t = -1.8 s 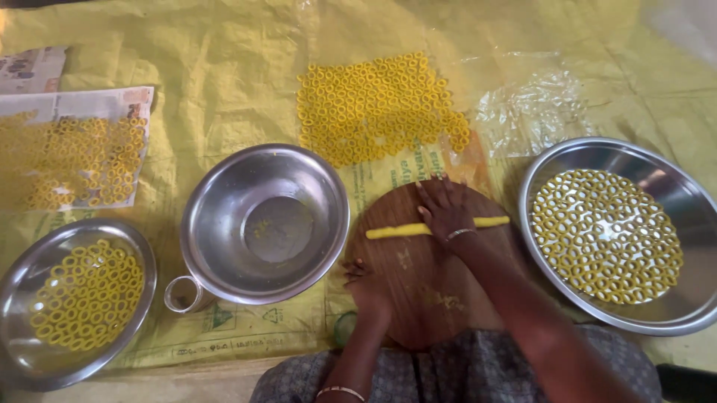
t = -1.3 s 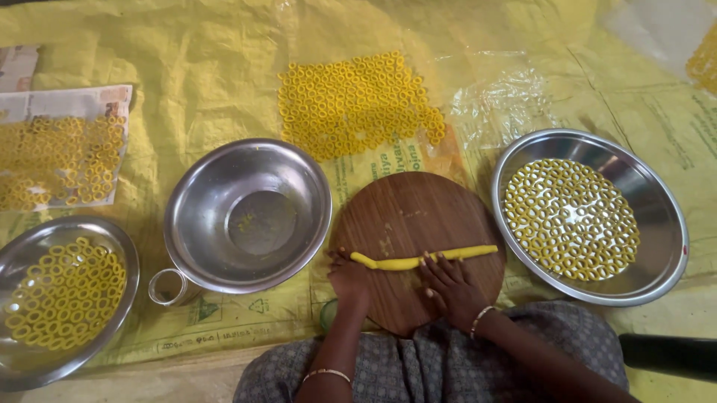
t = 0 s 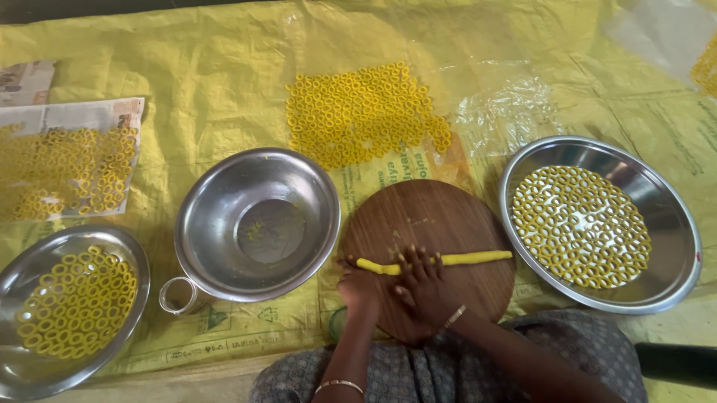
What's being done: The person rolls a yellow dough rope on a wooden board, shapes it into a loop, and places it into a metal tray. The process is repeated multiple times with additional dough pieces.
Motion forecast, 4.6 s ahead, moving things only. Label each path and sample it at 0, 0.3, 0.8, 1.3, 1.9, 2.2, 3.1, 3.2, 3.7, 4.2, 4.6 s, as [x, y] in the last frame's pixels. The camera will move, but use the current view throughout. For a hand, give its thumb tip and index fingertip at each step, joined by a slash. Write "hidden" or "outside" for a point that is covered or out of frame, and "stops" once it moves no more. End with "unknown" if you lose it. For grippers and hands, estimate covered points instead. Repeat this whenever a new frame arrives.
long yellow dough rope: [435, 261] [426, 223] [433, 266] [441, 265] [411, 261] [417, 260] [413, 262] [414, 263] [418, 264] [397, 276] [425, 271]
left hand: [362, 287]/[349, 266] [364, 283]/[346, 262] [378, 284]/[357, 260] [409, 263]/[403, 259] [397, 251]/[395, 237] [417, 255]/[408, 244] [414, 277]/[405, 249] [414, 278]/[406, 248] [403, 281]/[414, 252] [405, 287]/[415, 258] [438, 281]/[428, 258]
right hand: [399, 287]/[402, 255] [377, 212]/[376, 186] [417, 308]/[408, 284] [515, 251]/[515, 254] [488, 253]/[485, 253] [491, 244]/[479, 254] [454, 283]/[454, 257] [463, 274]/[456, 251] [463, 258]/[464, 246] [441, 276]/[434, 252] [443, 278]/[437, 251]

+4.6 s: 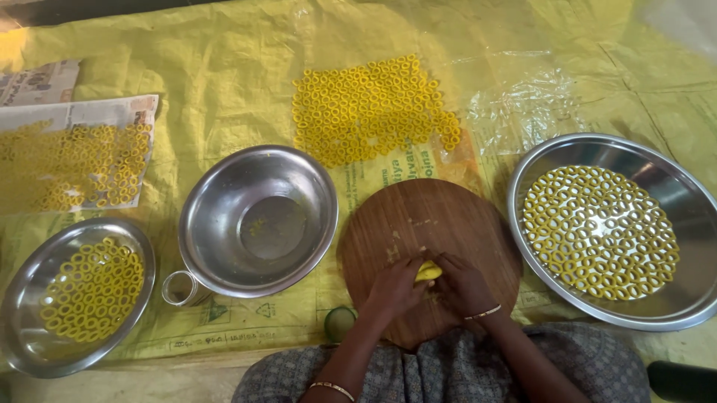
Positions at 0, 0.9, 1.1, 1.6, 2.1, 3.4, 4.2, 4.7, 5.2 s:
long yellow dough rope: [425, 272] [277, 227] [275, 234] stops
short yellow dough piece: hidden [461, 246] [450, 250] [458, 234] [446, 242] [450, 268] [448, 272] [431, 238] [436, 238]
left hand: [431, 285]/[423, 260] [309, 232]/[283, 208] [343, 247]/[323, 226] [389, 290]/[375, 268] [391, 275]/[371, 249] [382, 293]/[374, 257] [383, 295]/[373, 262] [384, 298]/[381, 268] [382, 291]/[371, 252]
right hand: [435, 282]/[430, 254] [462, 255]/[456, 235] [456, 261]/[444, 240] [419, 229]/[423, 201] [404, 246]/[410, 217] [445, 286]/[448, 263] [443, 301]/[432, 275] [409, 224]/[413, 199] [468, 245]/[473, 253]

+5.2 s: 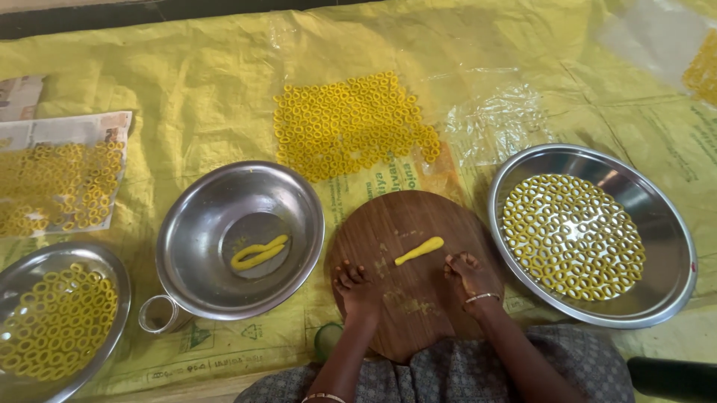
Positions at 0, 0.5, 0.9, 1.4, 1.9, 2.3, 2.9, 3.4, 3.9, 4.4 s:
short yellow dough piece: [421, 250] [422, 249] [418, 250] [426, 265] [424, 240] [430, 263] [428, 256] stops
left hand: [370, 306]/[357, 267] [368, 311]/[359, 276] [367, 311]/[357, 275] [369, 311]/[360, 281] [374, 308]/[369, 283] [375, 309]/[366, 275] [372, 308]/[365, 279] [371, 309]/[363, 276] [370, 310]/[363, 276] [369, 313]/[369, 286]
right hand: [453, 255]/[458, 263] [451, 247]/[452, 247] [445, 245]/[432, 240] [442, 275]/[435, 254] [397, 251]/[400, 221] [401, 295]/[400, 264] [394, 281]/[390, 254] [389, 287]/[388, 258] [392, 286]/[390, 259] [394, 282]/[392, 254]

